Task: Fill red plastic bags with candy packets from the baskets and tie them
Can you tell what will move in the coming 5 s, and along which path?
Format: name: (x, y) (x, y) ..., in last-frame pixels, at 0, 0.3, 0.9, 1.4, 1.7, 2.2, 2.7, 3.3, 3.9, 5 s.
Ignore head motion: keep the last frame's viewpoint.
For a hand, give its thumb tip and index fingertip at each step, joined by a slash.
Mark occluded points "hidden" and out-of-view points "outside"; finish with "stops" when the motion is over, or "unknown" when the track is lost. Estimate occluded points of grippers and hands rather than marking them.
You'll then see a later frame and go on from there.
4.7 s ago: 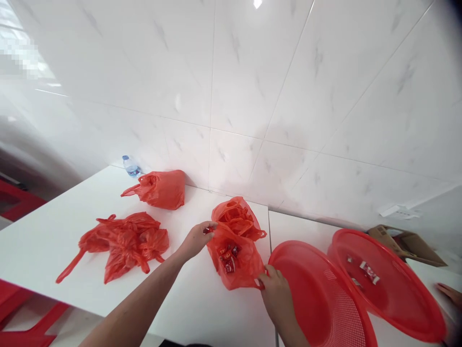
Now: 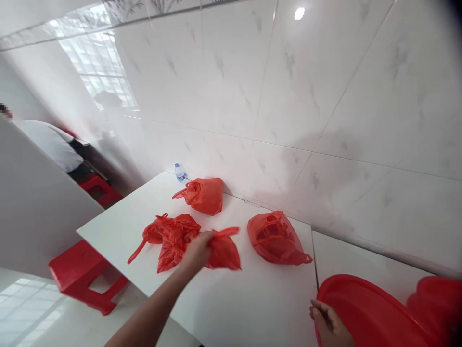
red plastic bag: (222, 252) (190, 232) stops
red plastic bag: hidden hidden (284, 243) (283, 267) (276, 279) (272, 267) (275, 292) (267, 276) (271, 274) (264, 273)
left hand: (205, 247)/(216, 240) (190, 242)/(189, 225) (245, 269)/(255, 252) (272, 266)/(272, 234) (272, 263)/(275, 250) (240, 246)/(235, 243) (259, 279)/(265, 260) (248, 255)/(250, 251) (248, 277)/(252, 257) (246, 265)/(240, 246)
right hand: (314, 303)/(311, 300) (348, 325)/(345, 322) (290, 250)/(294, 239) (308, 271)/(299, 257) (313, 269)/(304, 256) (313, 282)/(311, 279) (290, 281)/(289, 277) (279, 287)/(273, 283) (298, 289)/(293, 284) outside

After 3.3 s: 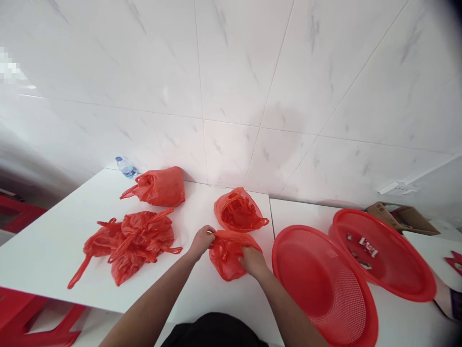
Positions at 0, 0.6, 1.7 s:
left hand: (213, 242)/(216, 237) (216, 260)/(219, 242) (214, 251)/(207, 234)
right hand: (243, 259)/(238, 258) (257, 256)/(254, 254) (390, 286)/(390, 287)

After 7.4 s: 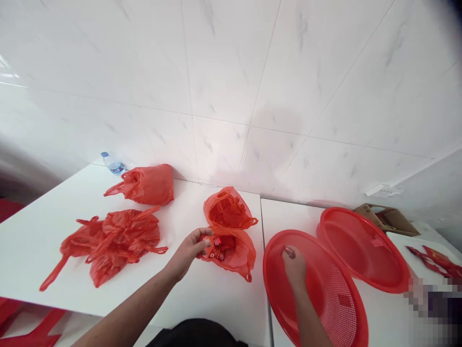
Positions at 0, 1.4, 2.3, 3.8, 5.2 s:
red plastic bag: (230, 252) (218, 254) (208, 270) (214, 285) (223, 249)
left hand: (210, 241)/(212, 235) (205, 236)/(208, 226) (186, 243)/(193, 232) (217, 245)/(225, 235) (198, 247)/(199, 248)
right hand: (286, 253)/(286, 250) (233, 283)/(229, 288) (249, 245)/(244, 234) (213, 248)/(215, 258) (246, 235)/(241, 230)

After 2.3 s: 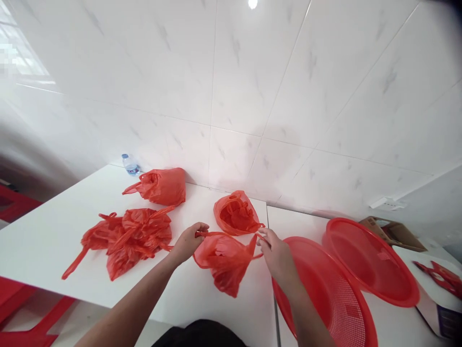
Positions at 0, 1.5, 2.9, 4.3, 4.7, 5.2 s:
red plastic bag: (227, 261) (234, 274) (235, 247) (133, 229) (133, 231) (129, 233)
left hand: (201, 239)/(208, 230) (233, 241)/(240, 232) (210, 245)/(212, 246) (147, 242)/(141, 234) (145, 245)/(142, 237) (173, 233)/(171, 225)
right hand: (264, 242)/(257, 233) (229, 244)/(229, 254) (255, 238)/(250, 233) (247, 246)/(244, 245) (239, 220)/(239, 213) (241, 220)/(241, 213)

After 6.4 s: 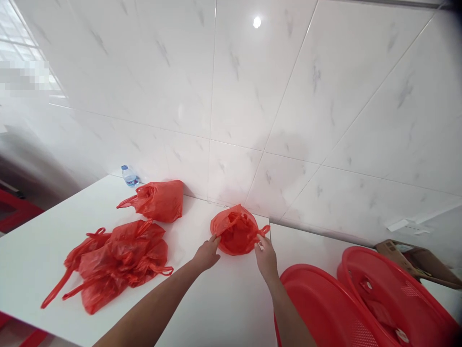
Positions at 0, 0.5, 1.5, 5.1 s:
red plastic bag: (247, 234) (247, 241) (230, 288) outside
left hand: (216, 257)/(222, 237) (239, 259)/(246, 243) (213, 280)/(212, 275) outside
right hand: (257, 244)/(255, 235) (264, 247)/(258, 244) (291, 291)/(297, 290) unknown

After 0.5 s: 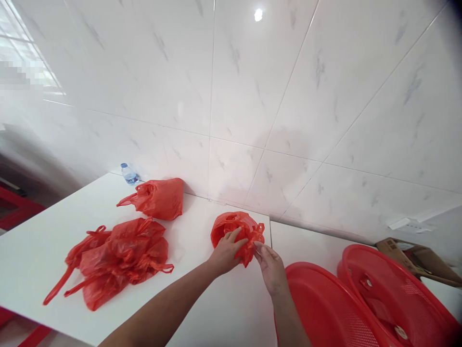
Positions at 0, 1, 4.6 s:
red plastic bag: (247, 240) (230, 287) outside
left hand: (239, 257)/(246, 241) (213, 279)/(212, 274) outside
right hand: (264, 246)/(258, 243) (291, 290)/(297, 289) unknown

